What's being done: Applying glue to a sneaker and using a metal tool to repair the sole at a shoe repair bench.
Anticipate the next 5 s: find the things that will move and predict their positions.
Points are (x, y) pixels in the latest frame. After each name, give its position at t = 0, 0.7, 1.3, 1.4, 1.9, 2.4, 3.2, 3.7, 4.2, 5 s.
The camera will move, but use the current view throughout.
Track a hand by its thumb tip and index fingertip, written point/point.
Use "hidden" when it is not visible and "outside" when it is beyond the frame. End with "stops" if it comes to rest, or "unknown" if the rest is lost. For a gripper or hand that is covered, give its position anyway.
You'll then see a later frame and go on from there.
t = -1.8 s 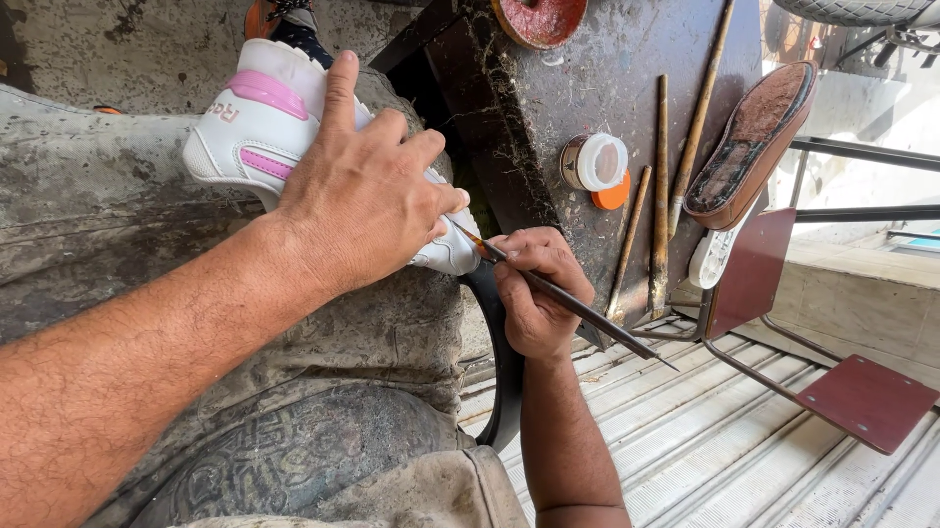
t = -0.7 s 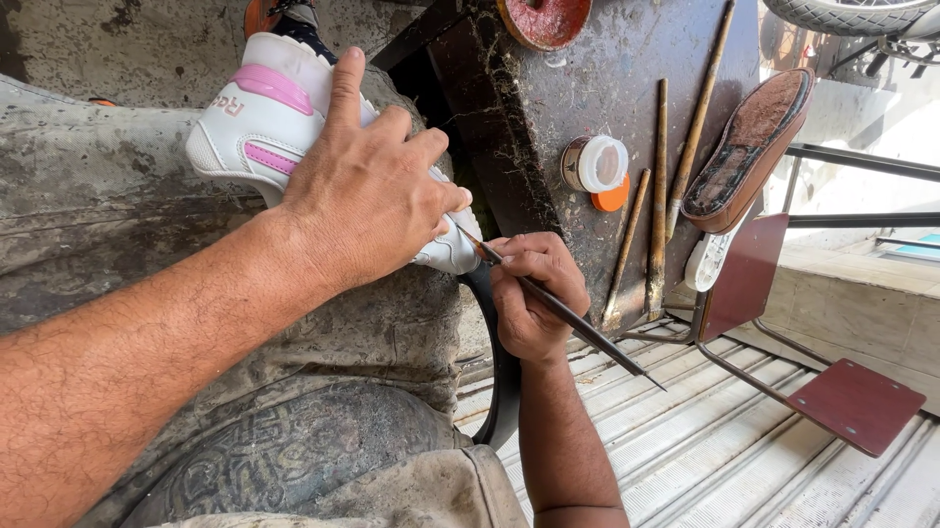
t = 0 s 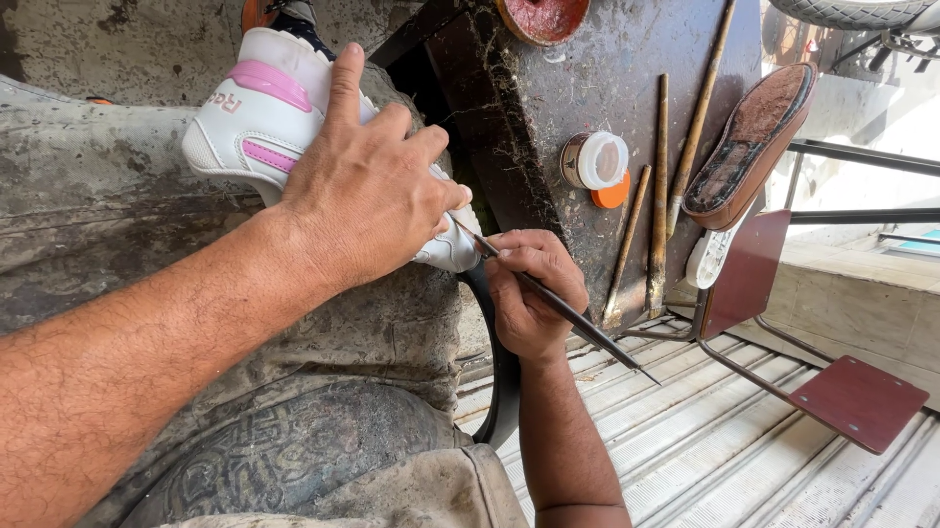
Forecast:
long metal tool with orange-banded tip: (555, 301) (551, 297) (554, 296) (553, 296) (571, 303) (542, 219) (555, 263) (549, 293) (554, 305) (589, 207)
left hand: (452, 213)/(451, 208) (449, 212)/(448, 209) (451, 211)/(446, 208) (452, 210)/(444, 206) (450, 201)/(446, 205) (446, 198)/(446, 203) (434, 197)/(440, 208) (451, 200)/(449, 205) (447, 202)/(449, 205) (444, 230)/(445, 210)
right hand: (491, 258)/(498, 263) (489, 255)/(497, 257) (489, 253)/(497, 254) (488, 252)/(498, 253) (498, 256)/(500, 260) (473, 217)/(473, 215) (463, 227)/(478, 216) (487, 252)/(506, 257) (490, 260)/(505, 269) (531, 227)/(537, 231)

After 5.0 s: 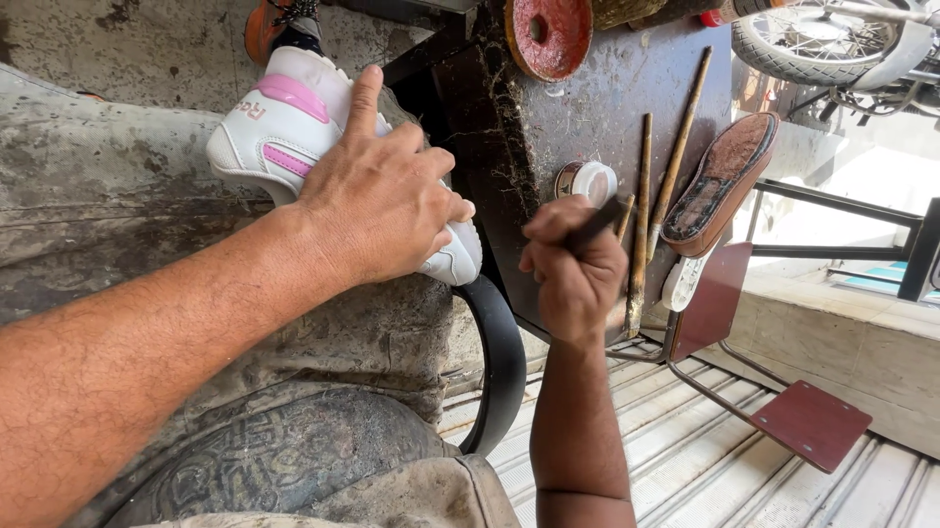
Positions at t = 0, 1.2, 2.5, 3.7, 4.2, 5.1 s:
white and pink sneaker: (320, 147) (357, 175) (291, 294) (281, 311) (277, 239) (236, 82)
long metal tool with orange-banded tip: (590, 229) (503, 214) (391, 234) (365, 260) (406, 192) (435, 240)
left hand: (450, 243)/(452, 225) (355, 159)/(296, 17) (288, 252)/(258, 110) (339, 382)/(228, 282) (325, 345)/(177, 189) (279, 216)/outside
right hand: (535, 244)/(543, 248) (454, 240)/(467, 241) (390, 265)/(364, 268) (356, 295)/(353, 291) (408, 217)/(369, 221) (402, 273)/(381, 205)

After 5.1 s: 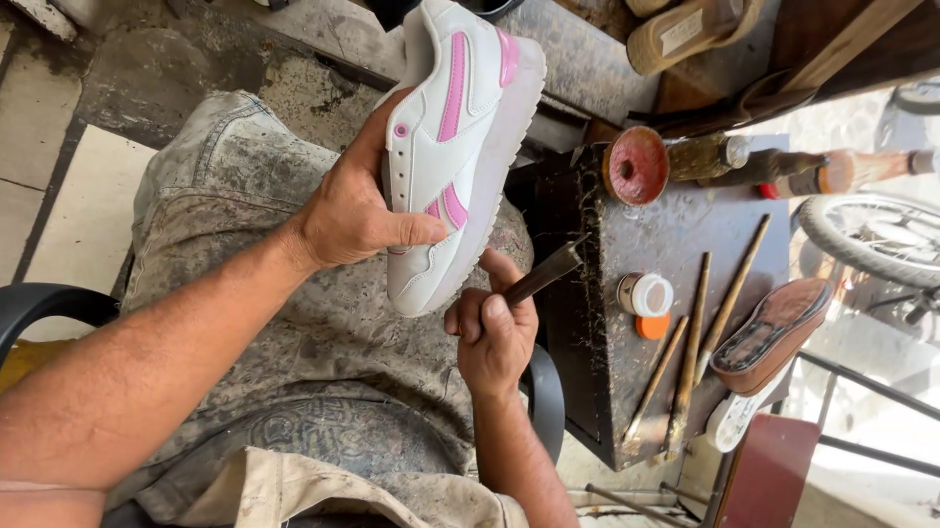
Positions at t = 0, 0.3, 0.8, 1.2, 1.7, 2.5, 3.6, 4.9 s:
white and pink sneaker: (452, 154) (458, 160) (453, 156) (436, 175) (467, 265) (455, 274) (414, 215) (359, 233)
long metal tool with orange-banded tip: (521, 287) (507, 286) (486, 287) (520, 270) (567, 270) (550, 274) (491, 268) (453, 274)
left hand: (444, 230)/(436, 90) (448, 251)/(425, 85) (453, 236)/(416, 98) (433, 229)/(408, 124) (450, 349)/(446, 239) (453, 345)/(440, 244) (329, 207)/(330, 206) (367, 171)/(335, 50)
right hand: (494, 302)/(488, 255) (482, 316)/(485, 246) (458, 318)/(486, 243) (502, 282)/(484, 252) (552, 271)/(522, 260) (544, 281)/(514, 268) (468, 295)/(460, 248) (422, 330)/(424, 272)

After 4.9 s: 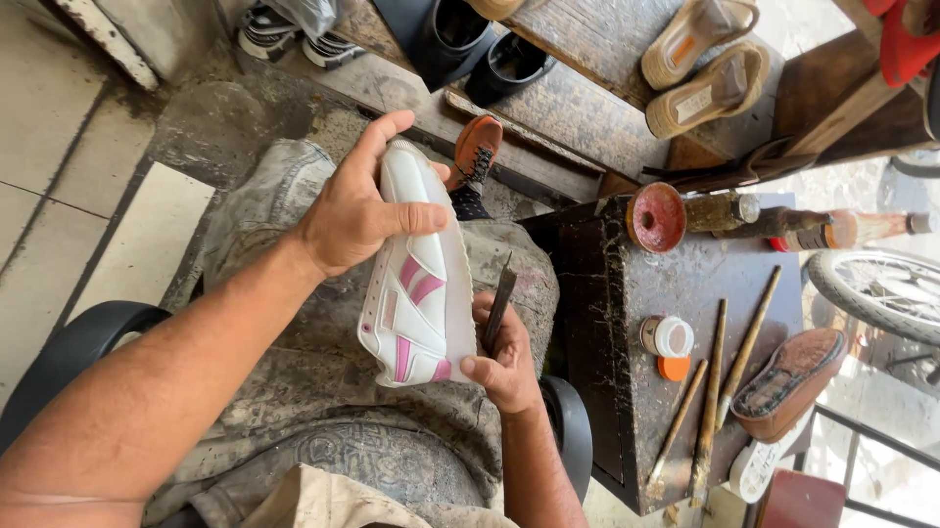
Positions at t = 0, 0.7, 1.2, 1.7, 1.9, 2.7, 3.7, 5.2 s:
white and pink sneaker: (420, 271) (440, 281) (531, 270) (525, 281) (522, 283) (524, 283) (516, 289) (523, 280)
long metal tool with orange-banded tip: (496, 311) (502, 311) (578, 284) (587, 300) (582, 308) (582, 307) (574, 300) (587, 300)
left hand: (442, 220)/(412, 120) (469, 209)/(410, 142) (511, 315)/(549, 310) (531, 317)/(556, 312) (537, 321)/(555, 315) (526, 327)/(551, 321) (506, 328)/(533, 310) (564, 312)/(513, 209)
right hand: (469, 361)/(469, 308) (479, 348)/(470, 296) (563, 298)/(549, 301) (566, 310)/(564, 318) (568, 312)/(564, 320) (566, 305)/(564, 310) (562, 302)/(560, 311) (556, 319)/(548, 284)

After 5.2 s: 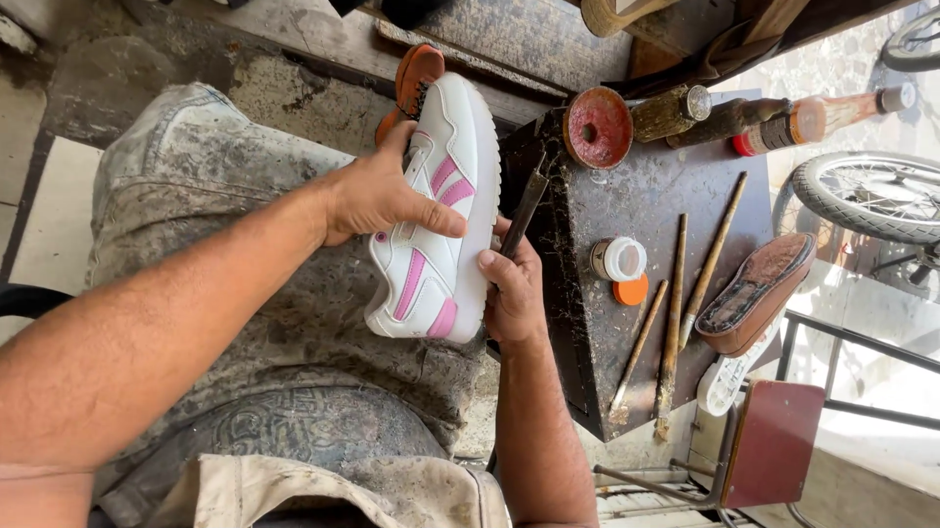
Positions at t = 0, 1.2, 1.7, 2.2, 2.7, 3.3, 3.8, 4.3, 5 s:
white and pink sneaker: (441, 213) (448, 224) (447, 222) (442, 225) (447, 232) (448, 232) (450, 232) stops
long metal tool with orange-banded tip: (517, 227) (593, 281) (695, 378) (715, 348) (702, 298) (721, 315) (693, 321) (595, 307) (558, 292)
left hand: (478, 241)/(424, 133) (456, 224)/(410, 173) (453, 222)/(408, 173) (459, 231)/(410, 186) (463, 240)/(407, 190) (464, 240)/(407, 192) (468, 237)/(410, 187) stops
right hand: (482, 253)/(476, 215) (570, 247)/(573, 235) (724, 371)/(657, 318) (672, 308)/(680, 302) (653, 279)/(657, 268) (678, 294)/(690, 287) (685, 324)/(697, 312) (564, 283)/(584, 274) (507, 251)/(515, 251)

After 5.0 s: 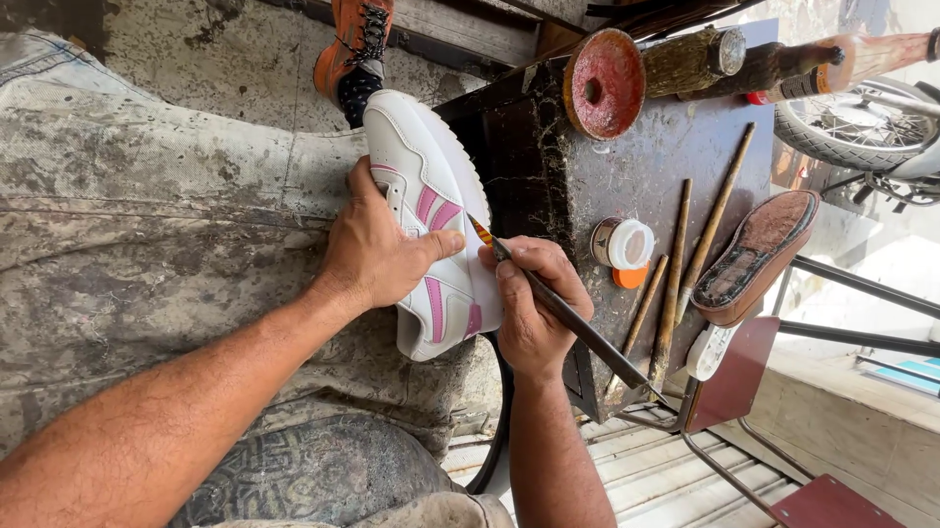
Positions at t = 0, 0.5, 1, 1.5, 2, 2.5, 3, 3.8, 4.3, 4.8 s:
long metal tool with orange-banded tip: (566, 312) (560, 308) (561, 314) (547, 325) (547, 321) (545, 316) (545, 338) (540, 325) (539, 321) (543, 343)
right hand: (502, 263)/(512, 261) (498, 259)/(508, 259) (495, 262)/(505, 263) (493, 270)/(501, 276) (494, 268)/(501, 271) (492, 261)/(499, 266) (491, 273)/(497, 283) (490, 266)/(496, 272) (488, 259)/(495, 265) (491, 276)/(496, 286)

